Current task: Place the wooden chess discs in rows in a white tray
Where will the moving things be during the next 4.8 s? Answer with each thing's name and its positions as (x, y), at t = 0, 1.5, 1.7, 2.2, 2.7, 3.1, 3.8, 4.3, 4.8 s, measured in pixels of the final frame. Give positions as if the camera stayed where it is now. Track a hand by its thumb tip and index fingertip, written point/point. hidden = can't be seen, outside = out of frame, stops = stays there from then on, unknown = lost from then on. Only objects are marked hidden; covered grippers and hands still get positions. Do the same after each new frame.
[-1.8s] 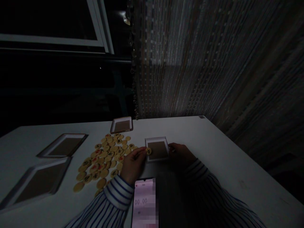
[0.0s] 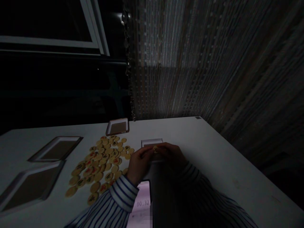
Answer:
left hand: (154, 150)/(155, 148) (152, 152)/(152, 151) (153, 152)/(151, 151) (153, 153)/(152, 150) (151, 152)/(151, 152) (151, 152)/(150, 149) (151, 153)/(151, 149) (149, 151)/(151, 148) (144, 163)/(146, 157)
right hand: (157, 149)/(154, 148) (155, 153)/(151, 150) (154, 153)/(149, 151) (153, 154)/(150, 150) (155, 153)/(152, 150) (155, 154)/(151, 148) (152, 157)/(147, 151) (155, 154)/(152, 149) (161, 152)/(159, 146)

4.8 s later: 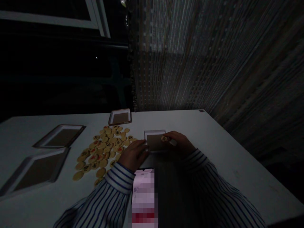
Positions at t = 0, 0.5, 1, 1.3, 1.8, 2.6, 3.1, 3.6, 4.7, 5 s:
round wooden chess disc: (164, 139) (166, 142) (164, 144) (164, 145) (165, 145) (165, 146) stops
right hand: (165, 142)/(163, 136) (167, 145)/(165, 140) (165, 146)/(163, 143) (166, 148)/(164, 145) (167, 149)/(164, 145) (168, 150)/(165, 147) (168, 150)/(165, 148) (167, 149)/(165, 145) (169, 149)/(166, 141) (170, 151)/(166, 141)

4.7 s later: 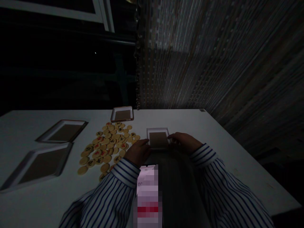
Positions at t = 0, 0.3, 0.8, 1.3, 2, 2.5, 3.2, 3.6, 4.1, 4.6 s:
left hand: (150, 149)/(151, 147) (149, 150)/(150, 146) (149, 150)/(150, 147) (149, 150)/(150, 147) (141, 139)/(141, 135) (119, 136)/(119, 133) (107, 149)/(109, 145) (110, 155)/(112, 151) (116, 160)/(118, 154) unknown
right hand: (171, 146)/(168, 139) (172, 148)/(169, 139) (172, 148)/(168, 139) (172, 150)/(167, 140) (176, 138)/(173, 138) (176, 137)/(173, 137) (154, 138)/(152, 138) (131, 146)/(132, 146) (127, 155)/(126, 153) (127, 156)/(126, 153)

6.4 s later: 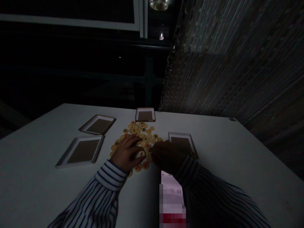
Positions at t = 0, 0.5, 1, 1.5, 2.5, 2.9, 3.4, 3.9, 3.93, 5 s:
round wooden chess disc: (142, 154) (143, 151) (143, 149) (147, 150) (169, 147) (177, 143) (175, 148) (178, 149) (178, 149) (182, 148)
left hand: (142, 156)/(143, 150) (144, 154)/(145, 148) (144, 153)/(145, 146) (148, 154)/(149, 147) (170, 151)/(171, 144) (178, 146)/(178, 141) (176, 150)/(177, 147) (177, 153)/(178, 148) (177, 153)/(178, 148) (183, 149)/(183, 146)
right hand: (152, 155)/(151, 153) (153, 152)/(152, 151) (155, 150)/(155, 149) (172, 150)/(169, 149) (193, 144)/(188, 142) (196, 143)/(191, 141) (196, 143)/(193, 140) (196, 146)/(192, 143) (196, 146)/(192, 143) (194, 147)/(190, 145)

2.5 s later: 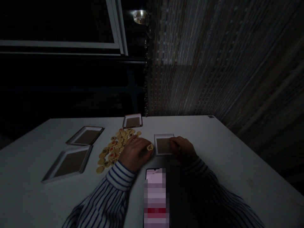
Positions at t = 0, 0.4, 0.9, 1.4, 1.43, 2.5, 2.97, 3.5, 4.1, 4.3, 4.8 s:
round wooden chess disc: (150, 148) (158, 143) (158, 148) (160, 148) (160, 149) (163, 147) stops
left hand: (151, 151)/(152, 144) (158, 146)/(158, 141) (158, 150)/(159, 147) (159, 152)/(160, 148) (159, 152)/(160, 148) (164, 148)/(165, 145) (164, 150)/(164, 147) (164, 151)/(163, 147) (163, 149)/(163, 148) (163, 148)/(163, 148) (161, 146)/(161, 146)
right hand: (171, 142)/(169, 141) (174, 141)/(171, 139) (176, 141)/(174, 139) (176, 144)/(173, 141) (176, 144)/(173, 141) (174, 145)/(171, 143) (168, 148)/(167, 149) (168, 147)/(164, 149) (166, 149)/(163, 150) (166, 148)/(163, 149) (165, 150)/(163, 149)

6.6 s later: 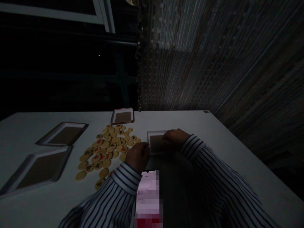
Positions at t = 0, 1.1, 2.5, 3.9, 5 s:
round wooden chess disc: (164, 142) hidden hidden hidden (165, 151)
left hand: (147, 148)/(149, 145) (148, 149)/(150, 145) (149, 149)/(150, 146) (148, 149)/(150, 146) (138, 138)/(137, 136)

